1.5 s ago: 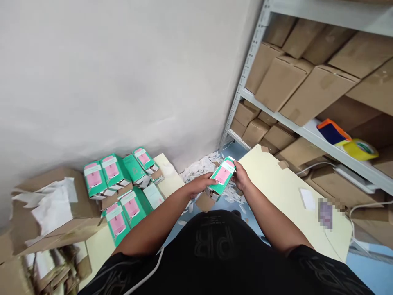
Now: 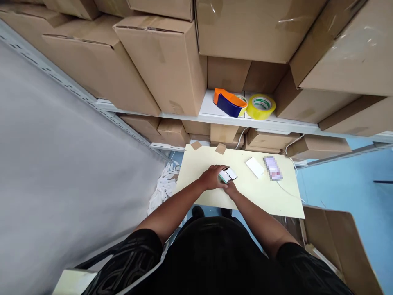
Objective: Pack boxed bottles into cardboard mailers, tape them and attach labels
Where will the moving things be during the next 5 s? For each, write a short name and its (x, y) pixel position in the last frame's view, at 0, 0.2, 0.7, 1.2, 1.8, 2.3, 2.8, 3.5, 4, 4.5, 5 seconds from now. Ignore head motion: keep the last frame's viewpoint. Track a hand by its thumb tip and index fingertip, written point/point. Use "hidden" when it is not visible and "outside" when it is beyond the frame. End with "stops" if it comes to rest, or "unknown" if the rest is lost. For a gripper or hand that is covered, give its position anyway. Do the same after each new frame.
green and pink bottle box: (226, 176) (227, 175) (230, 169) (227, 165) (232, 163) (230, 160) (231, 157) stops
pale blue bottle with metallic lid: hidden hidden hidden (227, 168) (231, 164) (227, 159) (222, 173) (209, 176) (219, 176) stops
left hand: (225, 188)/(227, 167) (226, 182)/(230, 165) (227, 173)/(231, 160) (219, 168)/(220, 159) (233, 170)/(229, 163) (221, 156)/(218, 143) (202, 156)/(206, 146) (210, 175)/(206, 163) (224, 179)/(218, 166) (227, 176)/(218, 161) (225, 177)/(217, 161)
right hand: (221, 182)/(222, 180) (225, 185)/(226, 185) (228, 169)/(233, 167) (237, 170)/(236, 166) (230, 175)/(233, 162) (228, 176)/(235, 159) (238, 178)/(223, 177) (212, 200)/(224, 181) (224, 197)/(232, 180) (231, 197)/(232, 180) (225, 197)/(233, 179)

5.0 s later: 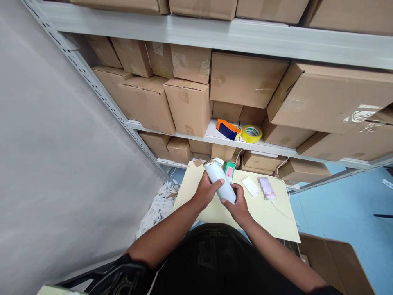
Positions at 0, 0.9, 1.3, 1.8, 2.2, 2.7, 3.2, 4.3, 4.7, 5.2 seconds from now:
green and pink bottle box: (230, 170) (230, 170) (230, 170) (230, 171) (230, 170) (229, 179) stops
pale blue bottle with metallic lid: (220, 182) (225, 197) (243, 191) (257, 199) (261, 200) (258, 185) (240, 177) (230, 183) stops
left hand: (223, 180)/(217, 169) (222, 194)/(234, 189) (235, 190)/(240, 191) (236, 169)/(226, 160) (233, 172)/(228, 159) (222, 189)/(226, 174) (221, 190)/(225, 173) (223, 192)/(226, 174) (223, 192)/(226, 177) (227, 194)/(226, 177)
right hand: (222, 199)/(229, 186) (238, 184)/(230, 171) (247, 187)/(250, 178) (254, 198)/(261, 191) (258, 197)/(264, 191) (261, 181)/(268, 178) (240, 176)/(249, 171) (226, 187)/(233, 178) (225, 188)/(232, 179) (239, 191)/(240, 189)

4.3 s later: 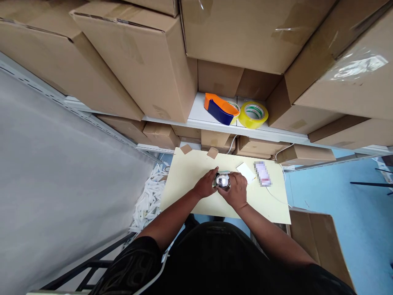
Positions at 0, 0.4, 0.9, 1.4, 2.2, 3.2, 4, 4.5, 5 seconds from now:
green and pink bottle box: (222, 181) (221, 181) (221, 179) (221, 181) (223, 182) (223, 183) (221, 183) (206, 177) (182, 158)
left hand: (215, 187)/(218, 168) (215, 187)/(219, 171) (220, 189)/(219, 171) (217, 174)/(216, 168) (218, 188)/(221, 182) (220, 190)/(221, 188) (217, 193)/(219, 184) (205, 187)/(202, 173) (182, 168)/(180, 155)
right hand: (219, 185)/(226, 175) (218, 185)/(226, 175) (234, 189)/(234, 186) (225, 185)/(227, 181) (227, 189)/(228, 179) (228, 190)/(227, 182) (227, 188)/(226, 183) (210, 188)/(209, 174) (184, 171)/(187, 155)

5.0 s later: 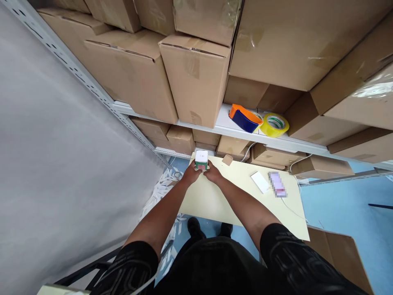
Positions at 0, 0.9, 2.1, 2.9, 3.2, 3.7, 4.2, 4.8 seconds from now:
orange and navy tape dispenser: (246, 119) (244, 117) (260, 201) stops
left hand: (201, 170)/(199, 158) (182, 208)/(184, 204) (225, 222)/(223, 216) outside outside outside outside unknown
right hand: (203, 173)/(205, 159) (246, 126)/(248, 122) (270, 213)/(267, 205) (224, 239)/(221, 229) outside/(181, 278) outside outside outside

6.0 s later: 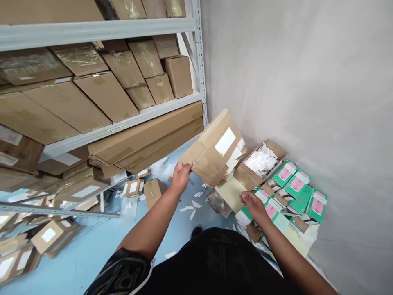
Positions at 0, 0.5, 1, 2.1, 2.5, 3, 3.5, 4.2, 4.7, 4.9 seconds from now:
brown cardboard mailer with white labels: (215, 149) (228, 180) (306, 293) hidden hidden hidden hidden hidden hidden hidden
left hand: (191, 161)/(193, 154) (184, 181)/(194, 177) (255, 250)/(265, 249) unknown
right hand: (243, 195)/(241, 194) (241, 199)/(246, 195) outside unknown

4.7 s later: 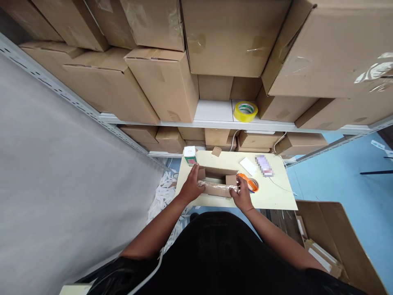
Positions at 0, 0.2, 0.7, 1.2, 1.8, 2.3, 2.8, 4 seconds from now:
orange and navy tape dispenser: (249, 183) (249, 183) (249, 183) (246, 182) (250, 181) (243, 172) (244, 180) (225, 183)
left hand: (204, 185)/(200, 165) (203, 185)/(203, 169) (204, 188)/(205, 188) (203, 190)/(208, 185) (206, 192)/(210, 185) (205, 181)/(211, 175) (208, 189)/(212, 187) (196, 179)/(199, 180)
right hand: (231, 187)/(237, 176) (231, 187)/(240, 175) (231, 190)/(232, 180) (246, 189)/(247, 187) (254, 189)/(254, 191) (244, 177)/(243, 178) (244, 181)/(244, 186) (223, 183)/(229, 186)

